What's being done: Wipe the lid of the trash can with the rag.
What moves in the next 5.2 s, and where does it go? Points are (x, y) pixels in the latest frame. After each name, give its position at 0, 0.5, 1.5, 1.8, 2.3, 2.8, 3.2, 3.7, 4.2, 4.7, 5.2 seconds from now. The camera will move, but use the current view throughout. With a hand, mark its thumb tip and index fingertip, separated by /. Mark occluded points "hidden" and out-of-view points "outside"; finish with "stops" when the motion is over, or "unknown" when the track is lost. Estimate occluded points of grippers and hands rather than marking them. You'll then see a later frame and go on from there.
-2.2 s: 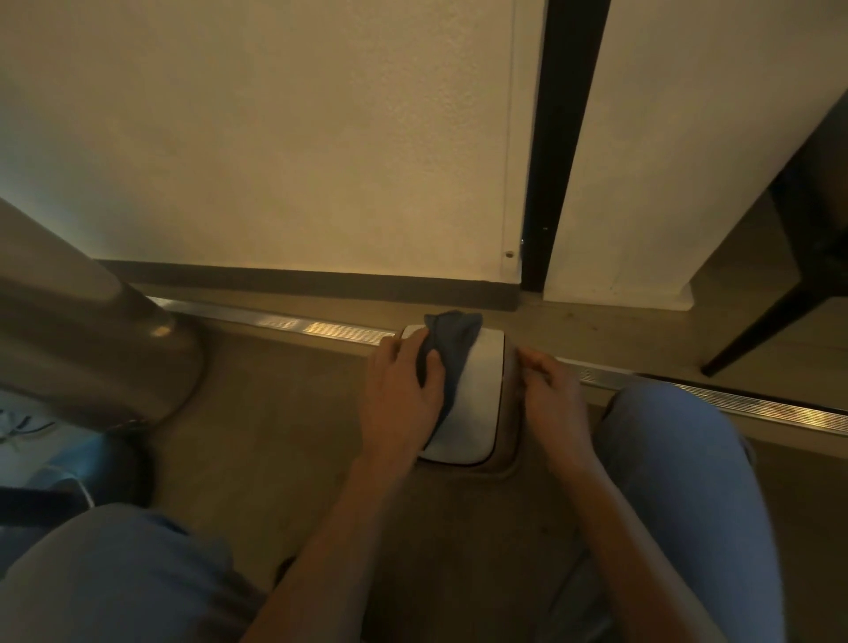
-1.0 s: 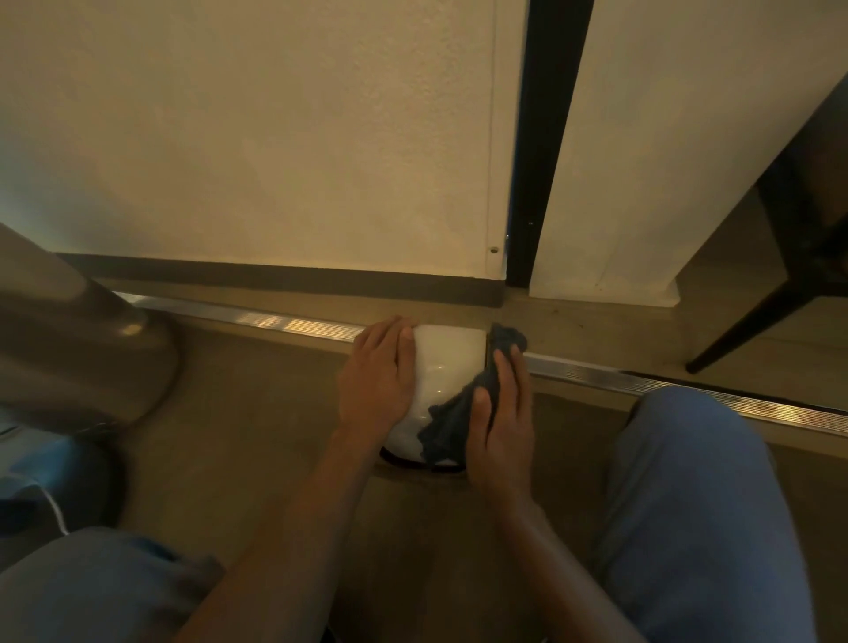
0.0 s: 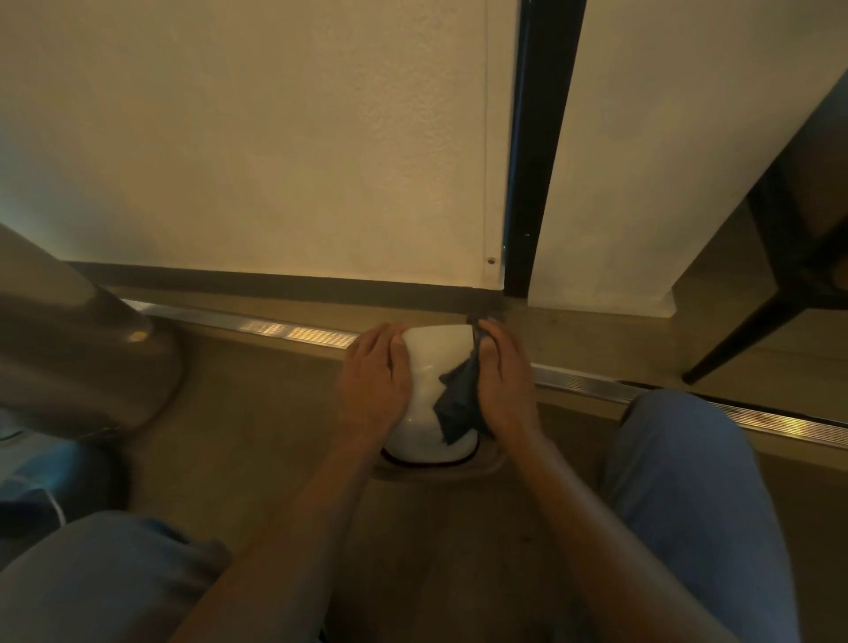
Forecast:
dark blue-gray rag: (464, 388) (470, 415) (457, 383) (454, 386) (456, 364) (443, 384) (459, 384) (477, 369) (466, 427) (451, 389) (452, 384)
right hand: (487, 339)/(478, 325) (490, 393)/(500, 360) (477, 325)/(467, 319) (472, 331)/(468, 319) (439, 309)/(438, 323) (449, 319)/(449, 320) (476, 355)/(488, 328) (479, 315)/(465, 309) (486, 408)/(506, 377) (460, 343)/(465, 318) (469, 332)/(478, 313)

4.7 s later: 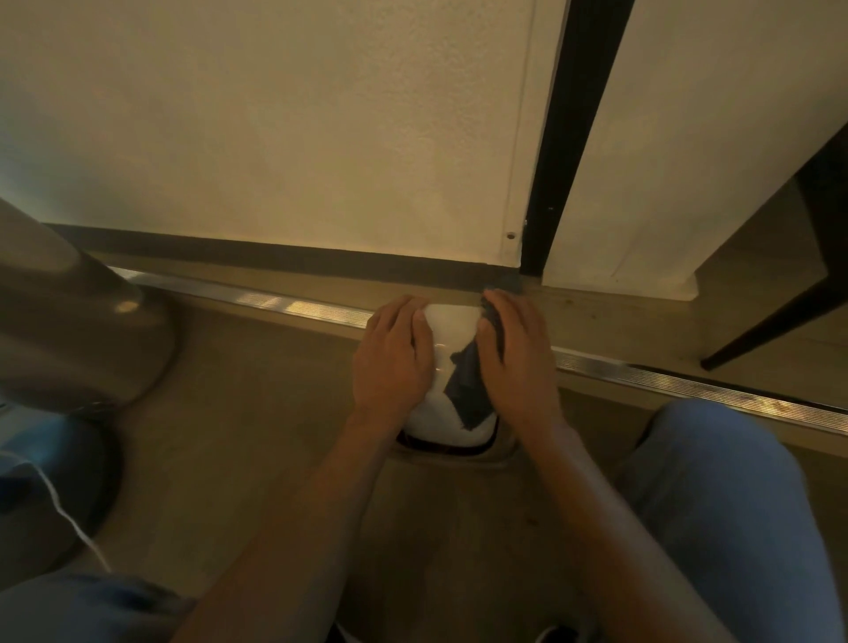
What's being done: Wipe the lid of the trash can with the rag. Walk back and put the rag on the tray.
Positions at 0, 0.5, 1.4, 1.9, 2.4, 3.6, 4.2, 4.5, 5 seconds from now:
dark blue-gray rag: (472, 374) (472, 368) (474, 355) (446, 339) (345, 107) hidden hidden hidden hidden
left hand: (417, 314)/(417, 303) (416, 317)/(416, 305) (417, 314)/(422, 301) (399, 358)/(437, 273) (269, 145)/outside unknown
right hand: (484, 324)/(488, 298) (494, 313)/(502, 292) (497, 322)/(509, 304) (464, 293)/(469, 277) unknown

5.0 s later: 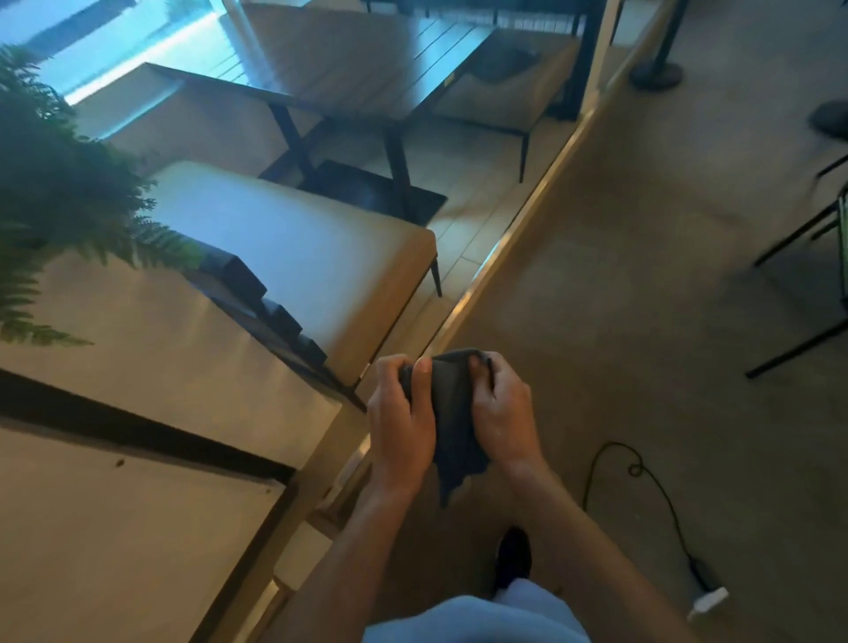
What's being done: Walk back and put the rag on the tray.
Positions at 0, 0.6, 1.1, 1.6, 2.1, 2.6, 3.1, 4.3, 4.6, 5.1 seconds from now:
dark blue-gray rag: (450, 416) (536, 309) (552, 184) (572, 128) (636, 65) (675, 17) outside outside outside outside
left hand: (424, 361)/(421, 367) (505, 254)/(509, 269) (534, 138)/(538, 152) (559, 88)/(558, 105) (620, 34)/(621, 45) outside/(656, 5) outside outside outside outside
right hand: (477, 357)/(461, 365) (567, 256)/(550, 273) (577, 155)/(565, 168) (598, 101)/(586, 111) (656, 38)/(642, 54) outside/(683, 5) outside outside outside outside

